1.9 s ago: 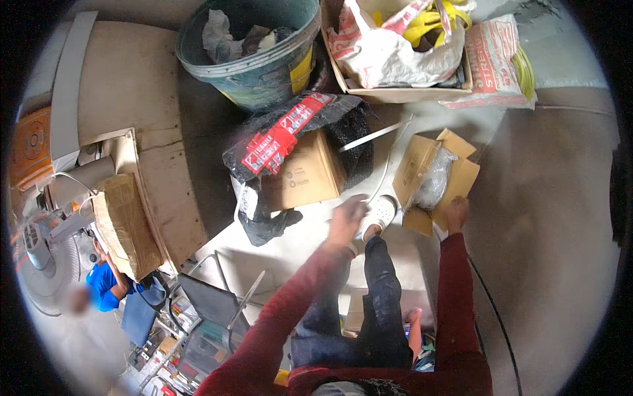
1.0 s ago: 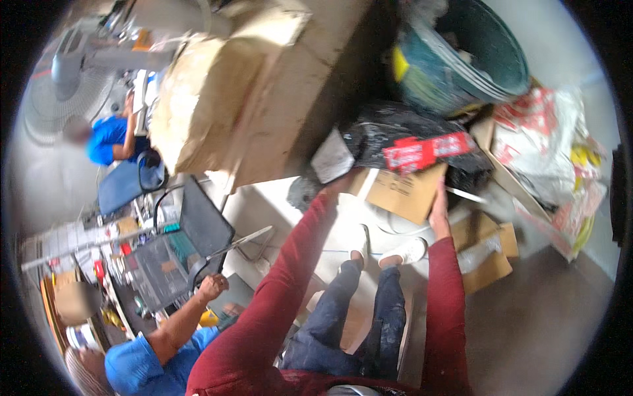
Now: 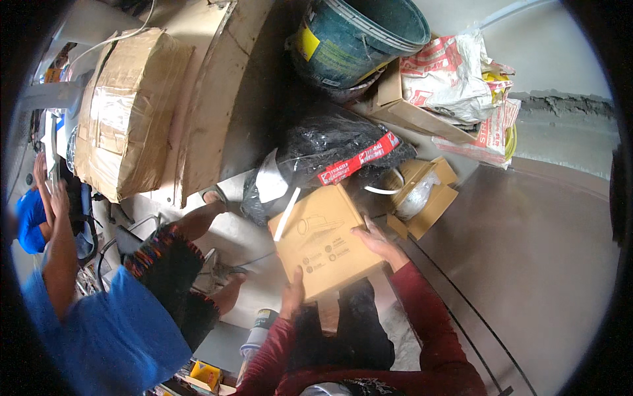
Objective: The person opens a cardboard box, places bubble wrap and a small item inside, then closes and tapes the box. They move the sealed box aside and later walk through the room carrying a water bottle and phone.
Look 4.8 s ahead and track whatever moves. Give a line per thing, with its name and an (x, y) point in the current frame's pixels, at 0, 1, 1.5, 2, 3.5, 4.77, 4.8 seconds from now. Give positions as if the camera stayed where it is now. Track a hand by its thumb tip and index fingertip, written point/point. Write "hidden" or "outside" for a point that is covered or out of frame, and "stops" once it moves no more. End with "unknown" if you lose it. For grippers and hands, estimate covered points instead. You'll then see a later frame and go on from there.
printed brown cardboard box: (324, 243) (352, 283) (327, 276) (315, 258) (322, 225) stops
black plastic wrapping with red fragile tape: (326, 158) (326, 158) (326, 158) (326, 158) (329, 146) (324, 142) (322, 142)
left hand: (297, 270)/(300, 276) (315, 318)/(321, 323) (244, 308)/(280, 290) (266, 251)/(282, 247) (276, 181)/(272, 180) (297, 186)/(292, 180) (296, 187)/(292, 180)
right hand: (353, 230)/(367, 216) (383, 284)/(398, 255) (384, 245)/(378, 233) (357, 229)/(347, 226) (351, 169)/(342, 164) (348, 150)/(348, 133) (350, 151)/(350, 135)

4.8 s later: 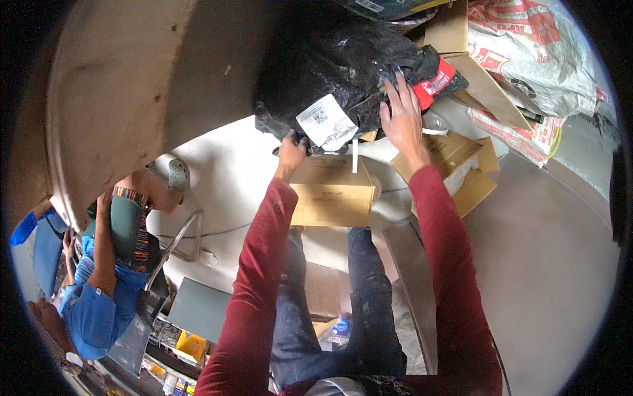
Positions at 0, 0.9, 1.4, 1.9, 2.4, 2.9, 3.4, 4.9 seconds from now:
left hand: (303, 140)/(299, 130) (293, 198)/(288, 193) (298, 205)/(295, 202) (314, 275)/(301, 252) (286, 277)/(282, 255) (237, 267)/(240, 260) (259, 298)/(256, 289) (326, 216)/(322, 188)
right hand: (385, 103)/(389, 81) (368, 206)/(372, 202) (369, 207)/(370, 207) (371, 265)/(388, 238) (357, 273)/(359, 259) (355, 267)/(361, 259) (375, 279)/(379, 274) (356, 208)/(364, 207)

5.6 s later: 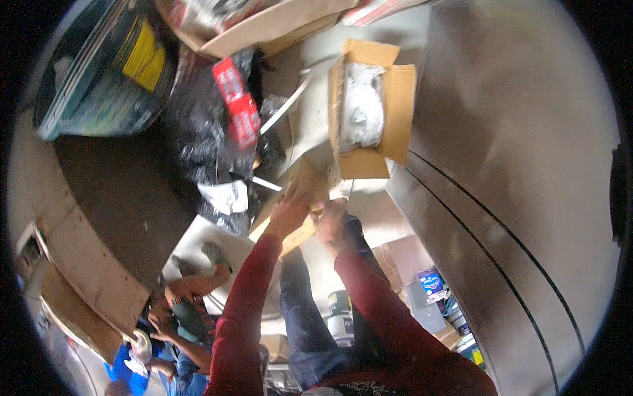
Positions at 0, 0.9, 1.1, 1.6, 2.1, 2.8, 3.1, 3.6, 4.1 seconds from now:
printed brown cardboard box: (295, 208) (295, 198) (292, 208) (295, 207) (283, 214) (284, 220) stops
white plastic packing strap: (286, 105) (286, 105) (286, 105) (286, 105) (342, 64) (261, 113) (245, 137) (219, 174) (231, 187)
left hand: (308, 209)/(308, 192) (301, 211)/(307, 196) (315, 226)/(313, 198) (308, 268)/(296, 256) (321, 210)/(310, 198) (304, 166)/(315, 148) (303, 190)/(320, 169) (286, 182)/(317, 170) (277, 195)/(288, 177)
right hand: (313, 216)/(321, 206) (312, 214)/(315, 208) (328, 211)/(330, 206) (325, 98)/(322, 104) (421, 27)/(396, 31) (301, 170)/(305, 162) (303, 183)/(302, 174) (288, 181)/(294, 173) (311, 189)/(315, 177)

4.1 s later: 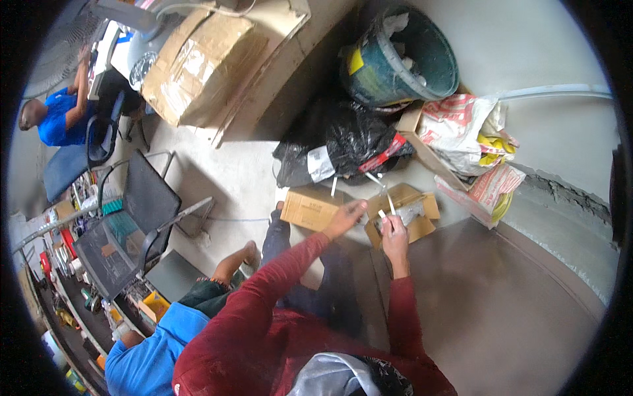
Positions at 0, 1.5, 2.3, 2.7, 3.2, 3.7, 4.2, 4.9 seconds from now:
printed brown cardboard box: (312, 209) (319, 212) (324, 209) (326, 209) (329, 209) (326, 212) (315, 201) (325, 207)
white plastic packing strap: (387, 195) (353, 204) (365, 206) (364, 203) (326, 213) (363, 194) (359, 190) (354, 191)
left hand: (365, 205)/(367, 204) (332, 219)/(335, 216) (347, 198)/(350, 197) (347, 199)/(351, 197) (348, 200)/(352, 197) (350, 204)/(353, 191) (350, 214)/(350, 203) (321, 196)/(315, 187)
right hand: (384, 220)/(386, 219) (328, 226)/(328, 226) (344, 205)/(343, 207) (336, 206)/(337, 207) (290, 231)/(292, 231) (355, 214)/(356, 211) (350, 209)/(351, 209) (349, 207)/(351, 206)

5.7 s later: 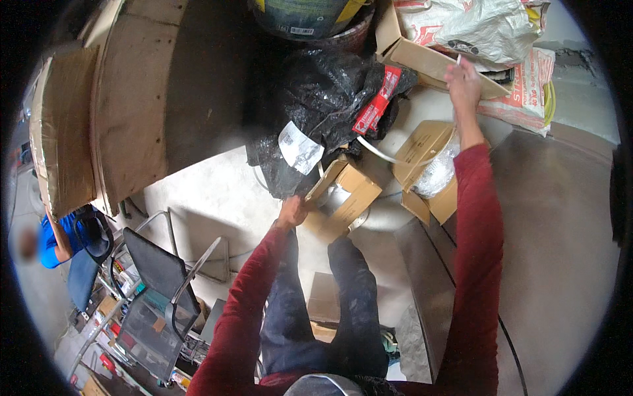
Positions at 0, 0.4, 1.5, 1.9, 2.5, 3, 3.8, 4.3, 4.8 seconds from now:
printed brown cardboard box: (339, 200) (332, 201) (346, 204) (348, 204) (349, 204) (351, 201) (360, 204) (352, 201) (349, 205)
white plastic packing strap: (410, 162) (415, 150) stops
small item in clear plastic: (335, 198) (335, 198) (335, 198) (335, 198) (340, 208) (333, 206) (333, 205) (326, 201) (348, 203)
left hand: (313, 206)/(306, 200) (312, 202)/(303, 197) (328, 201)/(322, 195) (334, 195)/(327, 189) (333, 199)/(325, 194) (336, 203)/(331, 198) (344, 200)/(337, 193) (337, 203)/(329, 196) (323, 209)/(315, 201)
right hand: (455, 65)/(455, 59) (356, 187)/(357, 172) (359, 230)/(358, 227) (330, 232)/(332, 232) (335, 232)/(337, 232) (363, 209)/(368, 203) (367, 204)/(371, 197) (359, 208)/(359, 204) (336, 227)/(340, 223)

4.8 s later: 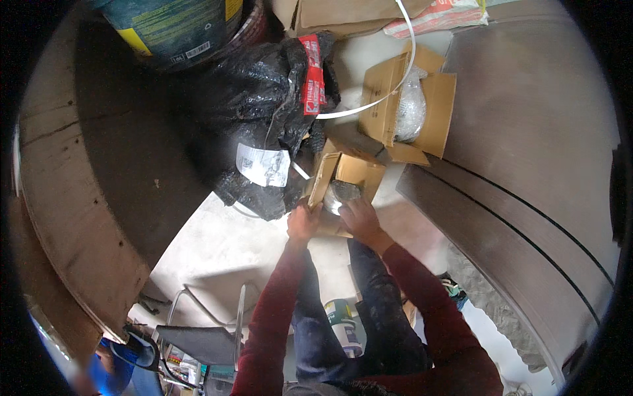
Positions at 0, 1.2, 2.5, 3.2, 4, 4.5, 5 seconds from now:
printed brown cardboard box: (343, 188) (345, 187) (345, 187) (347, 188) (320, 180) (340, 207) (267, 164)
small item in clear plastic: (341, 196) (355, 237) hidden hidden hidden hidden hidden
left hand: (321, 205)/(309, 202) (339, 251)/(315, 218) (75, 329)/(60, 321) (252, 257)/(245, 240) (325, 190)/(288, 177) (332, 228)/(297, 210) (198, 191)/(207, 177)
right hand: (343, 216)/(344, 210) (372, 248)/(352, 226) (321, 255)/(314, 236) (356, 186)/(379, 165) (360, 158)/(347, 158) (377, 175)/(363, 175) (321, 158)/(337, 102)

